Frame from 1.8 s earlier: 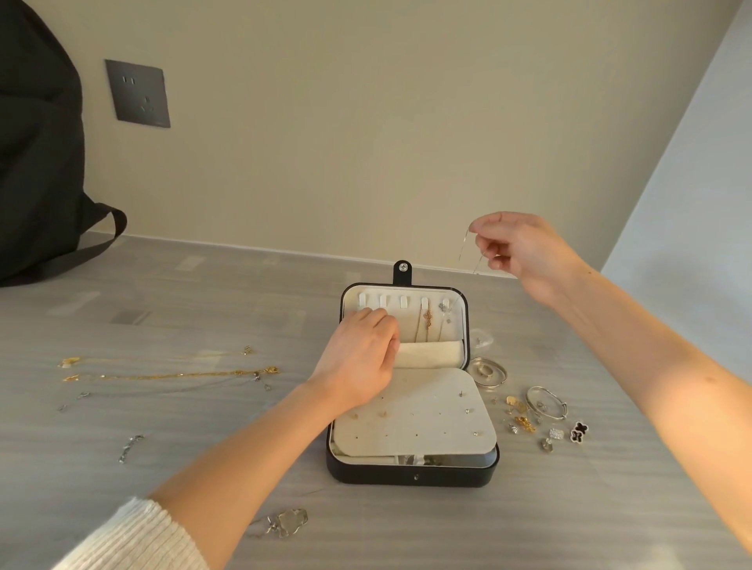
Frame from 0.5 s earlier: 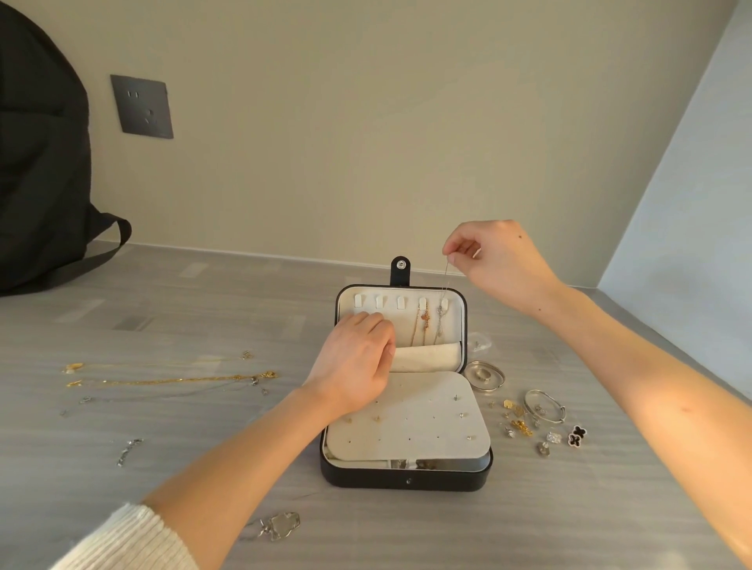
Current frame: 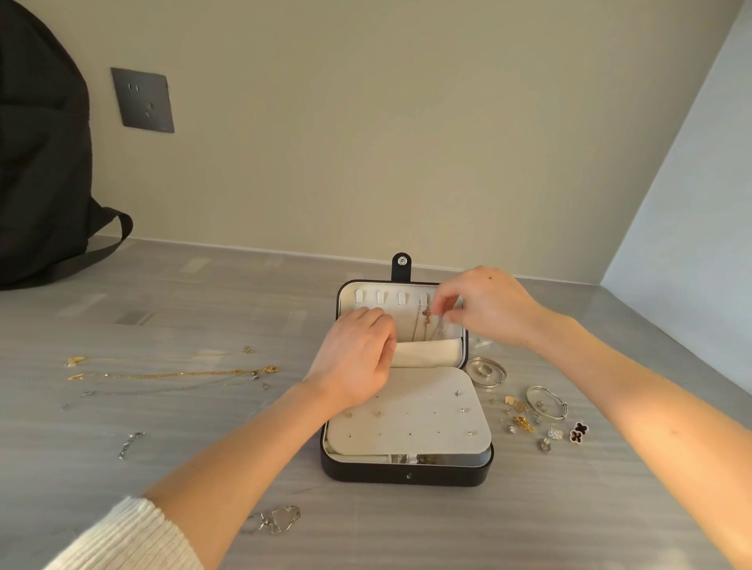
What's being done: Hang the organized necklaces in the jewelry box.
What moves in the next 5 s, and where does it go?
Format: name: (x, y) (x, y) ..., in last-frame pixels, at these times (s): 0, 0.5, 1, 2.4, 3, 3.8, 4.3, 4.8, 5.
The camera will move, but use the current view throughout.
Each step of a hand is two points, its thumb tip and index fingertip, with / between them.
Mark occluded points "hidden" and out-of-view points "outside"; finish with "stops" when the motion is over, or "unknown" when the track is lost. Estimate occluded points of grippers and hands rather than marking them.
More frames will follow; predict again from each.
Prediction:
black jewelry box with cream lining: (405, 385) (407, 385) (406, 396) (406, 416) (406, 416) (406, 416) (408, 405) (408, 392) (408, 386)
fine silver necklace: (438, 326) (444, 314) (439, 341) stops
silver link necklace with pendant: (275, 518) (275, 518) (275, 518) (64, 529) (52, 536) (287, 354) (443, 244) (411, 255) (411, 269)
left hand: (387, 337)/(385, 348) (390, 335)/(385, 347) (387, 335)/(388, 341) (15, 533)/(6, 531) (17, 534)/(10, 525) (270, 216)/(295, 192) (370, 345)/(381, 346) (384, 342)/(376, 347) (382, 343)/(370, 351)
right hand: (447, 310)/(430, 312) (464, 341)/(439, 336) (477, 326)/(449, 321) (89, 487)/(104, 481) (5, 521)/(25, 513) (286, 202)/(292, 235) (429, 129)/(424, 157) (419, 169)/(409, 189) (403, 196)/(398, 214)

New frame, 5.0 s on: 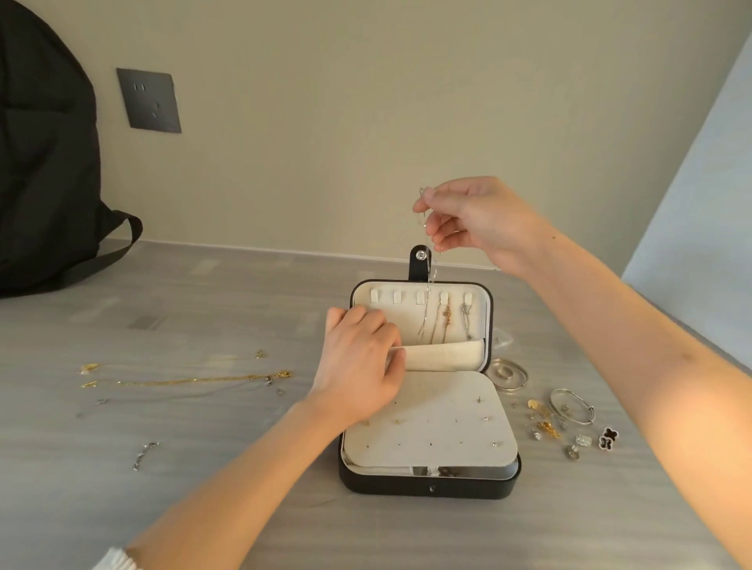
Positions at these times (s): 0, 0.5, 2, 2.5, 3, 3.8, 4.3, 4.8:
black jewelry box with cream lining: (428, 394) (425, 394) (431, 409) (429, 416) stops
silver link necklace with pendant: (429, 270) (424, 317) (408, 338) (415, 339) stops
thin necklace with curved silver pendant: (145, 454) (145, 454) (145, 454) (145, 454) (92, 410) (62, 423) (136, 388) (264, 425)
left hand: (398, 346)/(386, 355) (397, 348)/(386, 357) (408, 342)/(403, 337) (92, 399)/(106, 398) outside outside (160, 287)/(167, 295) (333, 283)/(314, 300)
right hand: (419, 193)/(414, 212) (418, 284)/(420, 297) (400, 308)/(397, 291) (194, 400)/(199, 402) (79, 422)/(102, 418) (130, 399)/(113, 422) (146, 440)/(162, 403) (345, 296)/(332, 332)

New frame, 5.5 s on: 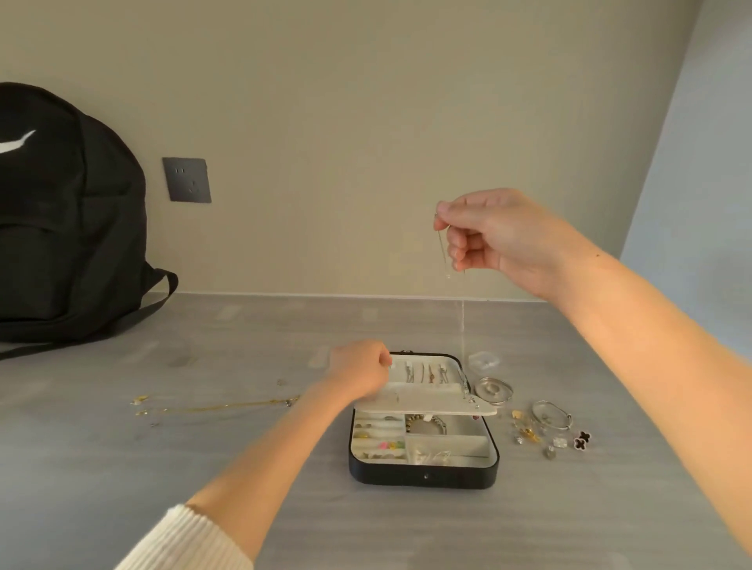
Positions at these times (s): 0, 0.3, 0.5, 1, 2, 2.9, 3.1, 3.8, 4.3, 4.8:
thin necklace with curved silver pendant: (458, 306) (422, 308) (405, 314) (387, 333) (394, 344) (396, 347) (397, 346) (392, 355) (390, 364) (388, 374)
silver necklace with small charms: (214, 421) (214, 421) (214, 421) (214, 421) (214, 421) (214, 421) (214, 421) (214, 421) (214, 421) (197, 422)
left hand: (380, 358)/(393, 360) (385, 370)/(392, 373) (384, 368)/(388, 365) (384, 382)/(385, 375) (379, 382)/(384, 375) (378, 384)/(386, 347) (380, 386)/(389, 357) (372, 366)/(382, 349) (168, 405)/(175, 399) (175, 423)/(169, 421)
right hand: (433, 208)/(437, 228) (418, 225)/(418, 243) (402, 238)/(402, 255) (381, 286)/(384, 298) (385, 318)/(401, 298) (398, 324)/(396, 310) (403, 326)/(395, 309) (400, 333)/(397, 323) (339, 324)/(333, 323) (234, 402)/(233, 395)

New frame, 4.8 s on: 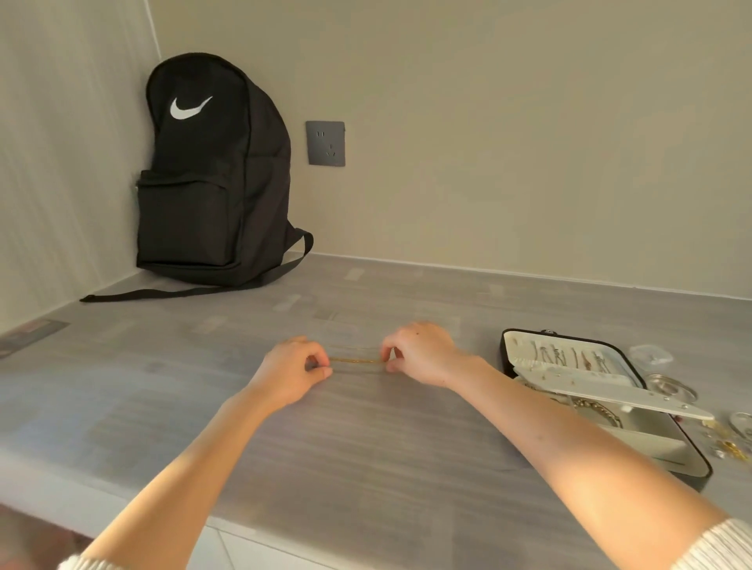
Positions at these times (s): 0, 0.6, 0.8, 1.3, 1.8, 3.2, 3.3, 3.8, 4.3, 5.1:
silver necklace with small charms: (356, 373) (351, 365) (354, 366) (372, 371) (428, 385) (586, 445) (595, 446) (611, 441) (623, 434) (657, 448)
left hand: (331, 370)/(328, 367) (325, 346)/(327, 358) (331, 334)/(335, 349) (367, 332)/(364, 345) (414, 296)/(405, 318) (563, 395)/(556, 370) (567, 402)/(562, 384) (581, 452)/(581, 446) (587, 449)/(593, 451) (639, 371)/(645, 379)
right hand: (383, 359)/(379, 353) (386, 348)/(384, 354) (373, 340)/(363, 340) (360, 344)/(362, 350) (409, 322)/(406, 327) (584, 346)/(591, 359) (588, 348)/(597, 363) (597, 335)/(615, 357) (630, 310)/(645, 332) (648, 430)/(626, 435)

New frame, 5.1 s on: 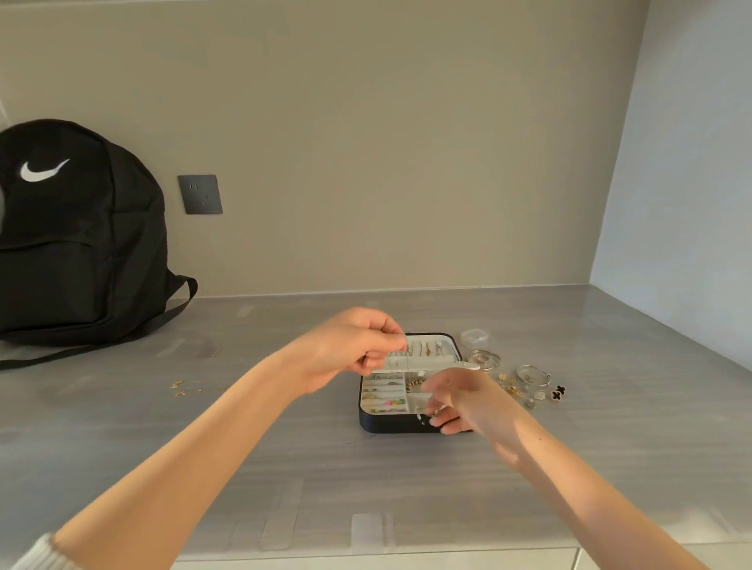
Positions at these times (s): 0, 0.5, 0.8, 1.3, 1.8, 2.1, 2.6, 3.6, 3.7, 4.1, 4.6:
silver necklace with small charms: (417, 391) (429, 399) (422, 349) (410, 274) (394, 262) (399, 277) (373, 281) (373, 310) (368, 300) (373, 322) (374, 327)
left hand: (403, 341)/(402, 346) (404, 319)/(402, 321) (359, 310)/(358, 312) (369, 315)/(370, 319) (371, 336)/(377, 338) (371, 338)/(372, 342) (366, 344)/(371, 352) (359, 345)/(368, 346) stops
right hand: (433, 385)/(420, 392) (426, 394)/(434, 409) (503, 369)/(493, 374) (463, 229)/(450, 236) (389, 211)/(379, 217) (388, 228)/(380, 234) (365, 233)/(356, 239) (368, 276)/(362, 282) (368, 263)/(363, 270) (371, 297)/(366, 306) (368, 305)/(375, 297)

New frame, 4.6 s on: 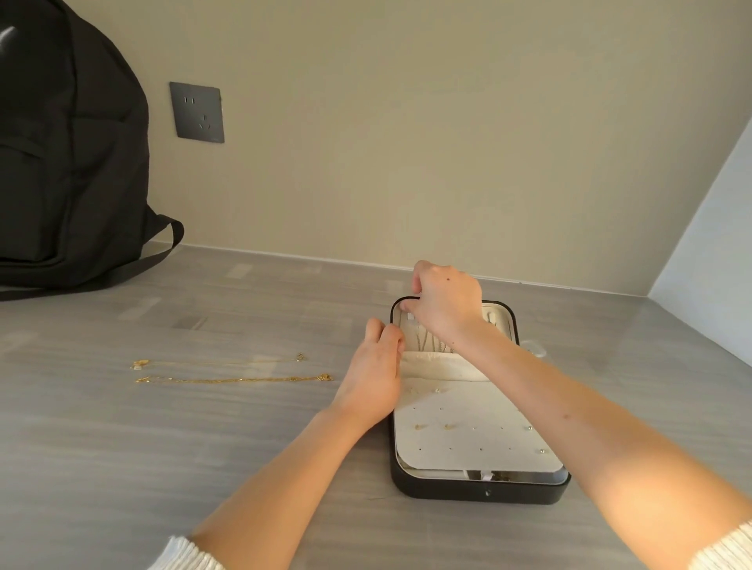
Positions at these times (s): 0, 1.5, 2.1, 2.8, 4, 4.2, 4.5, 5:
black jewelry box with cream lining: (472, 402) (472, 417) stops
silver necklace with small charms: (414, 329) hidden (413, 356) stops
gold chain necklace with pendant: (235, 380) (235, 380) (180, 384) (228, 381) (385, 355) (464, 368) (566, 502) outside
left hand: (389, 345)/(402, 350) (242, 355)/(255, 354) (157, 368)/(148, 376) (221, 309)/(220, 323) (307, 344)/(324, 381) (335, 343)/(362, 382) (398, 334)/(409, 388) (590, 381)/(540, 383)
right hand: (404, 295)/(415, 286) (318, 325)/(319, 333) (221, 375)/(230, 383) (242, 344)/(241, 330) (475, 274)/(460, 294) (576, 315)/(536, 324) (629, 400)/(604, 412) (519, 565)/(515, 523)

